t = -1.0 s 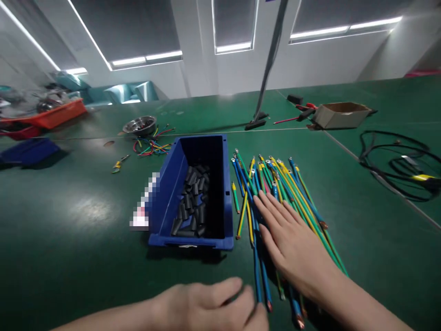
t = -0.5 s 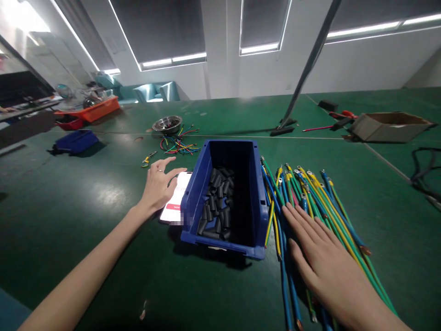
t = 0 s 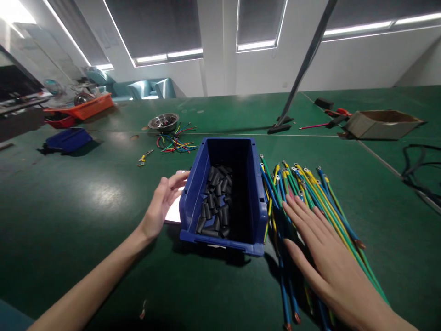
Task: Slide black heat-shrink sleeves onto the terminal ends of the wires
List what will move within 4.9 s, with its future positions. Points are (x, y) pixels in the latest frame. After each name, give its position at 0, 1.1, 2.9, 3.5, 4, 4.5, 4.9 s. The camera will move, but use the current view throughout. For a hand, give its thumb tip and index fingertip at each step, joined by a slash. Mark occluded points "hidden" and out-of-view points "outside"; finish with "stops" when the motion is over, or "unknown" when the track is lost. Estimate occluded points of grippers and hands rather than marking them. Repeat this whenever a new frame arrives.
dark blue plastic parts bin: (225, 196) (244, 195) (243, 194) (233, 192) (213, 192) (207, 197) (207, 197)
bundle of colored wires: (309, 228) (309, 228) (309, 228) (309, 228) (309, 228) (306, 236) (299, 239)
left hand: (168, 180)/(191, 169) (176, 176)/(174, 168) (176, 180)/(175, 171) (200, 227)/(208, 218) (240, 262)/(227, 242) outside/(337, 284) (324, 309)/(306, 267)
right hand: (286, 244)/(281, 207) (282, 252)/(280, 214) (281, 253)/(282, 216) (270, 254)/(269, 213) (341, 218)/(324, 202) (334, 221)/(319, 195) (313, 249)/(307, 203)

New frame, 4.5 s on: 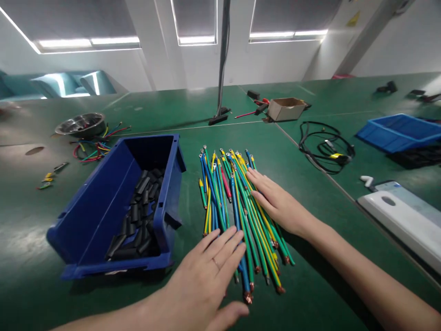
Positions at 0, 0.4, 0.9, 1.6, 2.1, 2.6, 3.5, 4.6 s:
bundle of colored wires: (238, 213) (229, 216) (221, 219) (215, 221) (216, 218) (218, 215) (224, 216) (220, 219)
left hand: (255, 312)/(251, 248) (240, 276)/(232, 243) (250, 308)/(261, 298) (252, 300)/(260, 290) (247, 292)/(261, 282) (248, 289)/(243, 253) (249, 288)/(241, 245) (247, 296)/(240, 249)
right hand: (253, 194)/(245, 174) (238, 224)/(232, 184) (210, 203)/(192, 185) (193, 216)/(183, 186) (194, 215)/(187, 186) (238, 193)/(230, 171) (239, 205)/(231, 183) (230, 213)/(221, 188)

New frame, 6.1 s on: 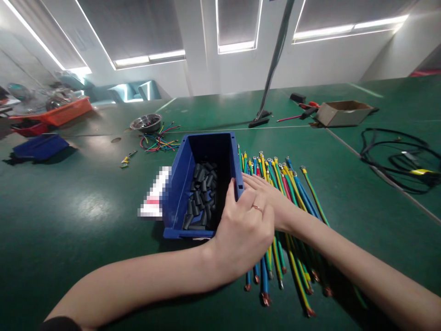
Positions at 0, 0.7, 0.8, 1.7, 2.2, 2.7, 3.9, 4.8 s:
dark blue plastic parts bin: (203, 186) (193, 187) stops
bundle of colored wires: (283, 225) (283, 225) (283, 225) (283, 225) (283, 225) (283, 225) (251, 211) (253, 217)
short yellow-green wire with ring terminal: hidden (237, 187) (237, 187) (235, 188) (290, 167) (325, 178) (255, 169) (277, 173)
left hand: (263, 210)/(259, 213) (248, 224)/(246, 222) (254, 247)/(247, 234) (265, 285)/(272, 268) (276, 275)/(282, 255) (272, 270)/(273, 248) (237, 217)/(231, 181) (238, 220)/(231, 182)
right hand: (240, 205)/(229, 187) (248, 197)/(238, 184) (250, 197)/(239, 185) (230, 203)/(227, 188) (301, 166)/(288, 169) (328, 181)/(324, 182) (243, 178)/(244, 174) (253, 179)/(255, 167)

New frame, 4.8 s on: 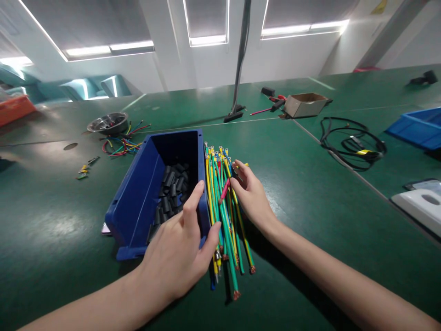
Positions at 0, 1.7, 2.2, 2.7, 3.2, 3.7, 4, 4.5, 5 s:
bundle of colored wires: (225, 216) (229, 212) (229, 212) (229, 212) (229, 212) (229, 212) (226, 199) (226, 189) (226, 189)
short yellow-green wire with ring terminal: (246, 167) (268, 178) (276, 181) (275, 185) (280, 190) (278, 192) (280, 193) (279, 201) (278, 215)
black heat-shrink sleeve: hidden hidden hidden (197, 222) (231, 241) (258, 255) (272, 263) (262, 237) (250, 238)
left hand: (211, 221)/(200, 182) (197, 210)/(202, 208) unknown
right hand: (227, 175)/(229, 162) (273, 183)/(263, 176) (276, 187)/(268, 184) (275, 184)/(272, 197) (279, 187)/(269, 191) (278, 190)/(268, 195) (278, 191)/(271, 199) (278, 199)/(278, 215) (274, 212)/(281, 232)

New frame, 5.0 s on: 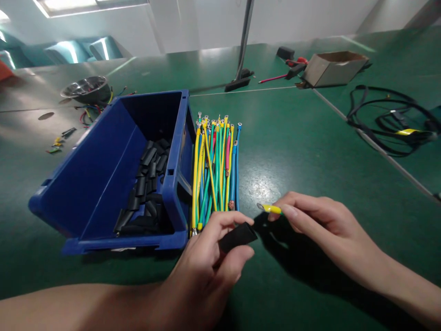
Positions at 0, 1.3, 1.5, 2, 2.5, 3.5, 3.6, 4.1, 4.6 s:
short yellow-green wire with ring terminal: (280, 211) (279, 220) (280, 219) (281, 219) (281, 221) (282, 225) (279, 230) (278, 236) (284, 235)
black heat-shrink sleeve: (238, 237) (237, 232) (239, 234) (240, 233) (237, 229) (243, 229) (243, 231) (252, 237) (265, 231)
left hand: (247, 243)/(255, 229) (236, 238)/(242, 220) (237, 239)/(248, 220) (234, 240)/(247, 222) (232, 234)/(240, 216) (235, 233)/(243, 226) (234, 233)/(242, 226) (243, 245)/(255, 232) (235, 227)/(246, 231)
right hand: (276, 208)/(281, 232) (276, 219)/(263, 229) (277, 220)/(265, 229) (278, 218)/(271, 231) (278, 221)/(269, 232) (281, 227)/(271, 233) (278, 230)/(269, 236) (269, 248)/(259, 228) (273, 242)/(271, 231)

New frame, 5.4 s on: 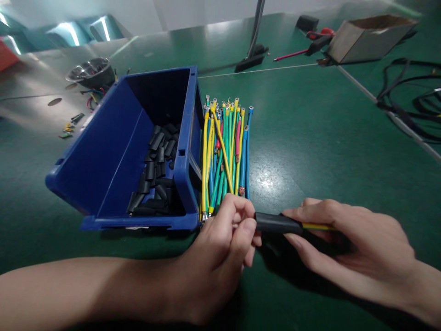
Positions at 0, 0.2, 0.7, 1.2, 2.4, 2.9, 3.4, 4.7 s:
short yellow-green wire with ring terminal: (298, 225) (299, 224) (300, 229) (297, 231) (288, 218) (280, 209) (277, 214) (280, 214)
black heat-shrink sleeve: (278, 223) (279, 223) (284, 227) (282, 230) (279, 218) (275, 209) (273, 214) (283, 213)
left hand: (250, 214)/(256, 229) (248, 215)/(254, 227) (252, 218)/(257, 228) (255, 226)/(257, 254) (250, 216)/(256, 247) (247, 206)/(252, 233) (249, 210)/(244, 235) (251, 216)/(251, 241)
right hand: (287, 234)/(288, 228) (290, 234)/(287, 223) (284, 233)/(280, 225) (281, 237)/(277, 225) (307, 212)/(304, 223) (293, 207)/(301, 221) (295, 213)/(291, 213) (293, 193)/(280, 200)

